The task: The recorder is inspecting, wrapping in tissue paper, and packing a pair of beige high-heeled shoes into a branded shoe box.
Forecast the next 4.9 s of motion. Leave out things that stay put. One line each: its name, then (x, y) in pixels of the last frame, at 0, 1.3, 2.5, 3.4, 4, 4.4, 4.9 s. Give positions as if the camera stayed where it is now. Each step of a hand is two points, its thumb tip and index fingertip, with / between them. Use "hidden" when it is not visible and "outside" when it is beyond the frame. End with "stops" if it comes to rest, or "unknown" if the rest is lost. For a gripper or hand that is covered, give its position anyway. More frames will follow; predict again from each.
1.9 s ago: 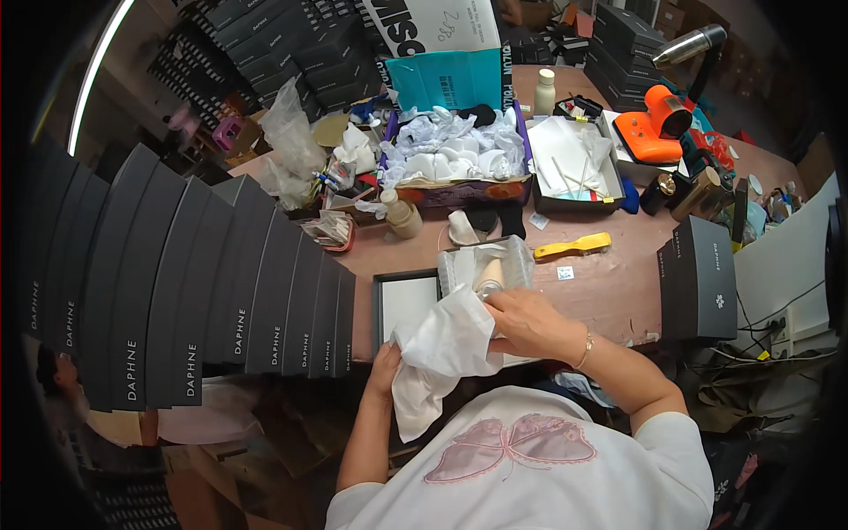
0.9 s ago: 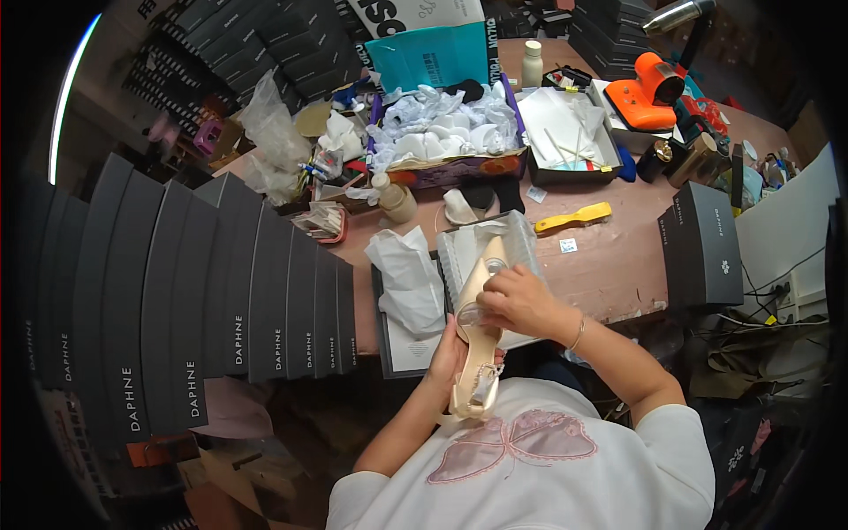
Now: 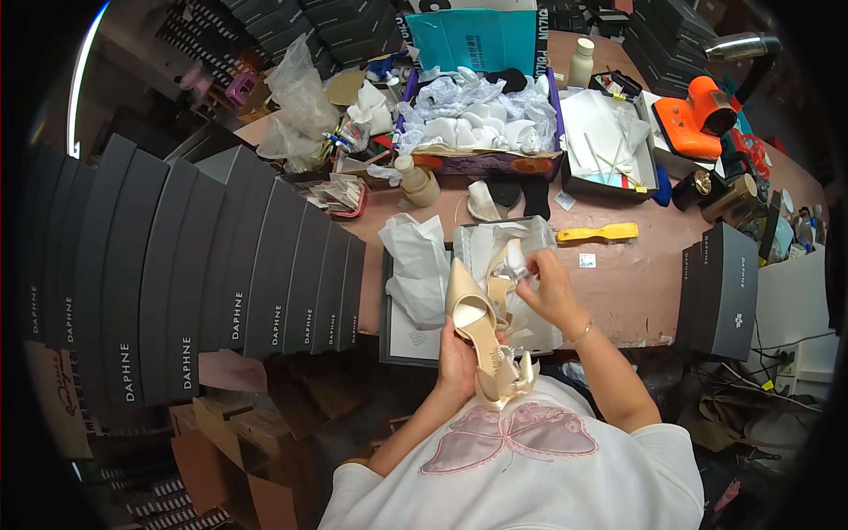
beige high-heeled shoe with bow: (485, 344) (453, 339) (473, 335) (469, 336) (460, 325) (474, 346) (457, 323)
white toe insert: (469, 315) (520, 272) hidden (465, 313) (457, 302) hidden hidden
translucent plastic toe support: (515, 256) (519, 226) (519, 226) (519, 226) (482, 282) (472, 287) (461, 292)
left hand: (447, 317)/(485, 313) (414, 264)/(440, 269) (437, 309)/(481, 312) (463, 315)/(475, 314) (451, 299)/(474, 307) (448, 305)/(480, 311) (430, 295)/(466, 302)
right hand: (519, 284)/(525, 266) (411, 318)/(430, 306) (517, 280)/(513, 272) (489, 277)/(500, 262) (490, 293)/(481, 278) (456, 300)/(453, 270) (476, 308)/(475, 285)

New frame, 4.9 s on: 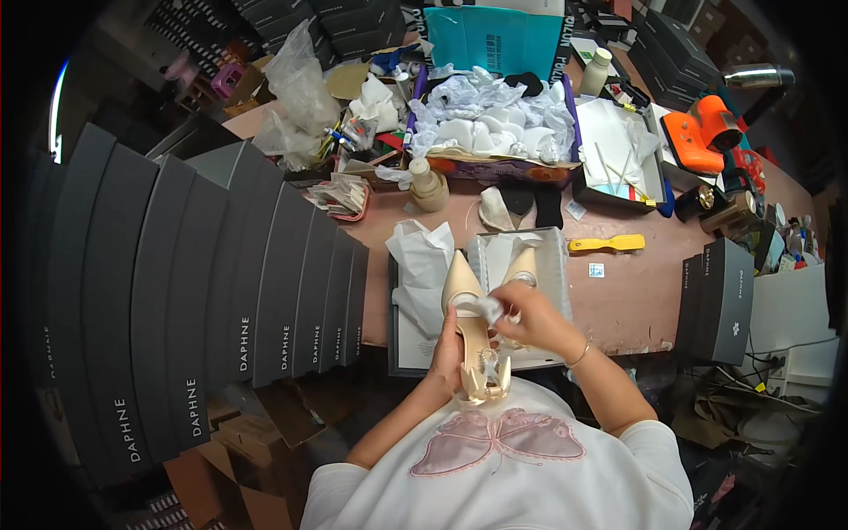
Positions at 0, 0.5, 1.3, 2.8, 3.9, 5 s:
beige high-heeled shoe with bow: (473, 337) (559, 334) (586, 302) (527, 285) (509, 285) (509, 285)
beige high-heeled shoe with bow: (521, 274) (521, 274) (568, 279) (534, 275) (518, 317) (599, 361)
translucent plastic toe support: (485, 309) (568, 301) hidden hidden hidden hidden
left hand: (448, 309)/(483, 315) (543, 320)/(546, 311) (516, 299)/(533, 286) (504, 306)/(494, 307) (512, 317)/(507, 303) (537, 326)/(556, 309)
right hand: (498, 323)/(496, 299) (563, 306)/(572, 282) (599, 316)/(601, 300) (529, 321)/(531, 318) (524, 350)/(536, 341) (549, 334)/(538, 336)

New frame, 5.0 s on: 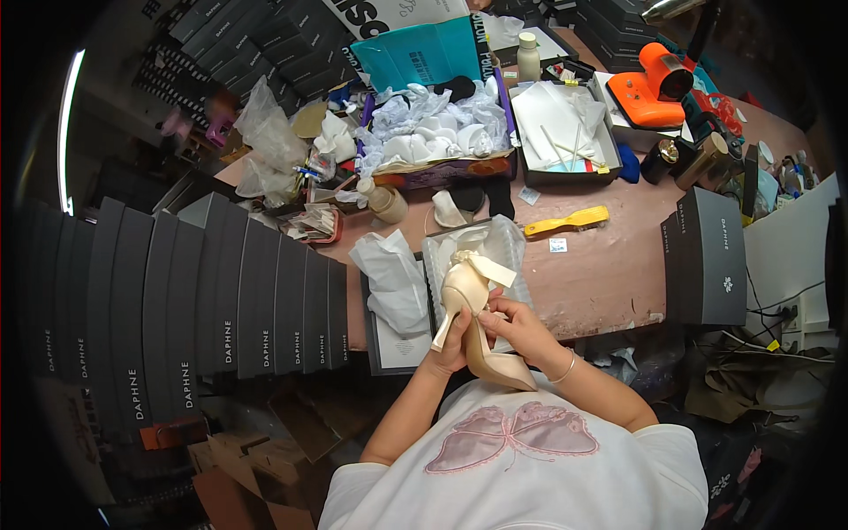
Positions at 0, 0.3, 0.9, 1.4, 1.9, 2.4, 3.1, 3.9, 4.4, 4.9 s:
beige high-heeled shoe with bow: (466, 254) (466, 254) (466, 254) (466, 254) (466, 254) (466, 254) (466, 254) (466, 254) (487, 303) (419, 308)
beige high-heeled shoe with bow: (476, 325) (460, 339) (471, 375) (563, 377) (669, 339) (755, 353) (544, 339) (484, 342) (570, 284) (560, 297)
left hand: (462, 307)/(495, 292) (470, 333)/(475, 322) (488, 368)/(487, 362) (551, 363)/(556, 352) (551, 391)/(553, 376) (533, 390)/(537, 379) (528, 344)/(533, 312) (462, 306)/(509, 321) (469, 299)/(476, 289) (478, 343)/(482, 326)
right hand: (482, 315)/(478, 319) (488, 336)/(488, 332) (508, 384)/(506, 374) (520, 428)/(551, 384) (629, 356)/(660, 343) (700, 342)/(739, 335) (521, 392)/(559, 339) (542, 325)/(520, 281) (593, 335)/(596, 306) (490, 344)/(478, 318)

